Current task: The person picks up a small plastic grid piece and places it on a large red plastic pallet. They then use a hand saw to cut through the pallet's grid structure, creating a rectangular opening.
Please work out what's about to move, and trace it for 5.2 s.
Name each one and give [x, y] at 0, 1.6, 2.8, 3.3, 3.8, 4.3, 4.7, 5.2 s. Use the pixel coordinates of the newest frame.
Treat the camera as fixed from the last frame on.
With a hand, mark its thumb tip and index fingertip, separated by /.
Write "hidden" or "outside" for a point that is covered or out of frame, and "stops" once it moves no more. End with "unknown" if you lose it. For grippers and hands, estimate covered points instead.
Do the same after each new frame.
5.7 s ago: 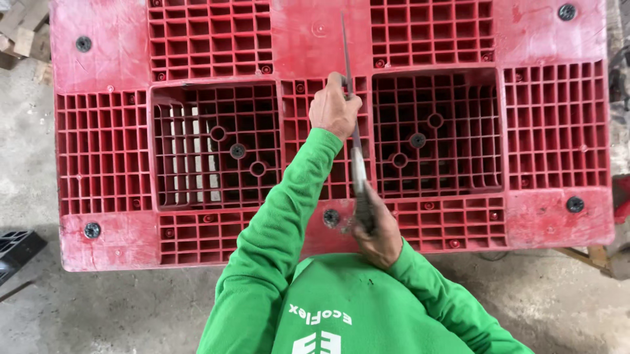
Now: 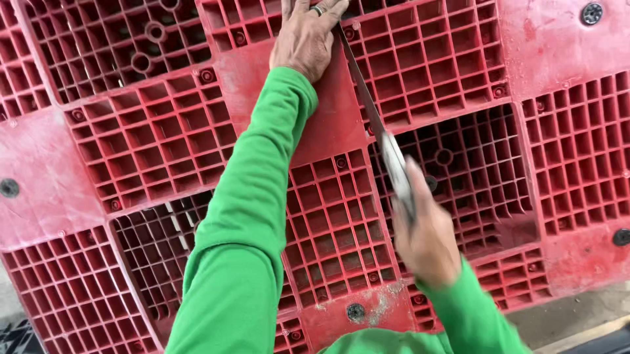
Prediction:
hand saw with white and gray handle: [379, 128] [364, 66] [359, 31] [364, 42] [356, 21] [367, 117] [356, 125] [352, 70]
right hand: [392, 187]/[414, 143] [380, 150]/[399, 107] [371, 130]/[390, 85] [373, 114]/[392, 63] [372, 102]/[391, 58] [392, 241]/[412, 187] [347, 167]/[363, 101] [377, 185]/[390, 147]

